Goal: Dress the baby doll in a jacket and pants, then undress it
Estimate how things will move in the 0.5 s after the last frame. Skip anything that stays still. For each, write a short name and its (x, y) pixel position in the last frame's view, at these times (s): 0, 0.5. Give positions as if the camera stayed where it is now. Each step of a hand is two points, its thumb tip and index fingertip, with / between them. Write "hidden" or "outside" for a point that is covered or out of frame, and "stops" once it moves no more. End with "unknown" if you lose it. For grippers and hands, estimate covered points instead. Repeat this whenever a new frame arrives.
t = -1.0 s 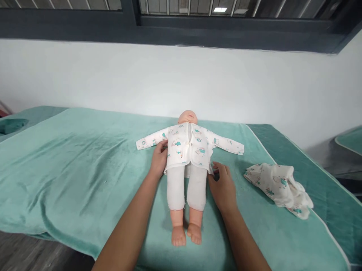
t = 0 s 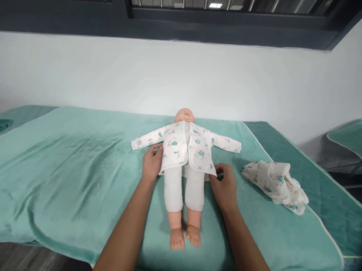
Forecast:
right hand: (211, 171)/(214, 171) (231, 148)/(237, 144)

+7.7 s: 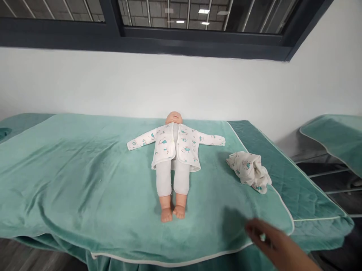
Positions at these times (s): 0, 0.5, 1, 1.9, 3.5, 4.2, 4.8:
white printed baby pants: (249, 170) (244, 160) (196, 147) (170, 168) (176, 183) (174, 177) (181, 180)
right hand: (249, 233)/(246, 235) (241, 161)/(245, 162) (206, 132)/(204, 130) (175, 148)/(180, 148) (198, 131)/(186, 127) (178, 133)/(184, 143) (182, 136)/(179, 141)

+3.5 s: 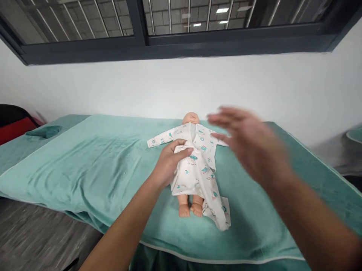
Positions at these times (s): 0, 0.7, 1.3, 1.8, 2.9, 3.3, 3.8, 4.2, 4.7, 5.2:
baby doll: (191, 143) (191, 143) (191, 143) (191, 143) (191, 143) (191, 143) (191, 143) (191, 152) (191, 152) (193, 143)
white printed baby pants: (198, 179) (196, 173) (203, 176) (204, 173) (202, 165) (193, 195) (194, 234) (188, 218) (195, 198) (194, 170)
left hand: (195, 147)/(189, 145) (194, 163)/(189, 154) (203, 150)/(201, 146) (212, 166)/(200, 173) (198, 152)/(201, 149) (194, 169)/(197, 166) (186, 215)/(187, 219) (182, 194)/(182, 187) (196, 180)/(196, 181) (204, 153)/(203, 152)
right hand: (221, 129)/(208, 125) (200, 132)/(205, 142) (204, 134)/(199, 139) (209, 131)/(200, 139) (211, 135)/(197, 137) (202, 177)/(193, 175) (201, 212)/(201, 216) (193, 192)/(189, 190) (209, 180)/(206, 174) (216, 159)/(212, 153)

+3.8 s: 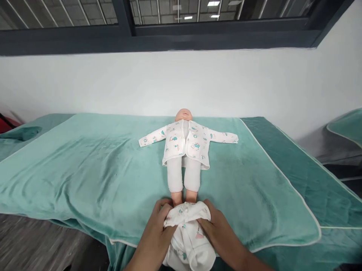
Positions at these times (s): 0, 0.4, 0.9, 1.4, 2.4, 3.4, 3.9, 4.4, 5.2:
baby doll: (184, 159) (183, 150) (185, 150) (185, 141) (182, 140) (182, 140) (182, 140) (182, 140) (177, 150)
white printed baby pants: (188, 233) (182, 218) (188, 197) (187, 168) (177, 172) (176, 165) (173, 164) (177, 189) (167, 187)
left hand: (180, 215)/(181, 219) (175, 193)/(175, 186) (189, 179)/(189, 179) (197, 150)/(196, 150) (184, 166)/(185, 159) (180, 144)/(180, 145) (173, 146)/(177, 147) (167, 186)/(173, 180) (156, 176)/(162, 179)
right hand: (195, 210)/(196, 214) (187, 191)/(183, 188) (202, 177)/(200, 171) (209, 156)/(205, 149) (184, 147)/(192, 148) (180, 156)/(178, 154) (174, 151)/(172, 149) (173, 175)/(178, 169) (169, 174)/(176, 172)

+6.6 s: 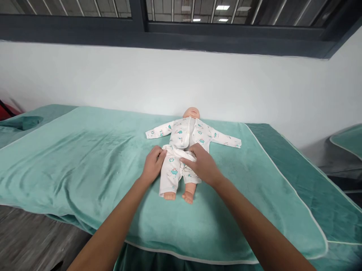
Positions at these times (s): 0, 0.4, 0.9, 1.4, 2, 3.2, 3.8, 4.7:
white printed baby jacket: (191, 133) (190, 134) (194, 138) (209, 132) stops
white printed baby pants: (178, 168) (179, 168) (179, 168) (179, 167) (183, 157) (187, 152) (189, 150) (193, 151)
left hand: (164, 148)/(163, 155) (181, 152)/(180, 145) (151, 134)/(152, 140) (168, 152)/(169, 149) (170, 141)/(166, 142) (170, 132)/(168, 134) (178, 129)/(175, 136) (182, 132)/(184, 134)
right hand: (185, 154)/(190, 153) (189, 152)/(196, 149) (235, 145)/(234, 152) (198, 155)/(201, 159) (206, 139)/(210, 145) (207, 139)/(208, 140) (206, 139)/(205, 141) (204, 138)/(209, 140)

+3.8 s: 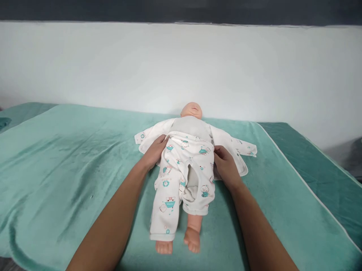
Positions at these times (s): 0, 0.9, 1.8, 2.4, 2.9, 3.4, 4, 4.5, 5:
white printed baby pants: (186, 173) (191, 175) (192, 173) (191, 174) (188, 173) (188, 174) (185, 175) (185, 168) (185, 166)
left hand: (172, 137)/(169, 145) (178, 141)/(181, 141) (174, 136)/(178, 137) (174, 136)/(171, 141) (167, 132)/(160, 141) (169, 134)/(165, 141) (173, 137)/(171, 139) (172, 125)/(169, 128) (175, 122)/(172, 127)
right hand: (210, 149)/(209, 151) (209, 148)/(214, 150) (208, 144)/(212, 141) unknown

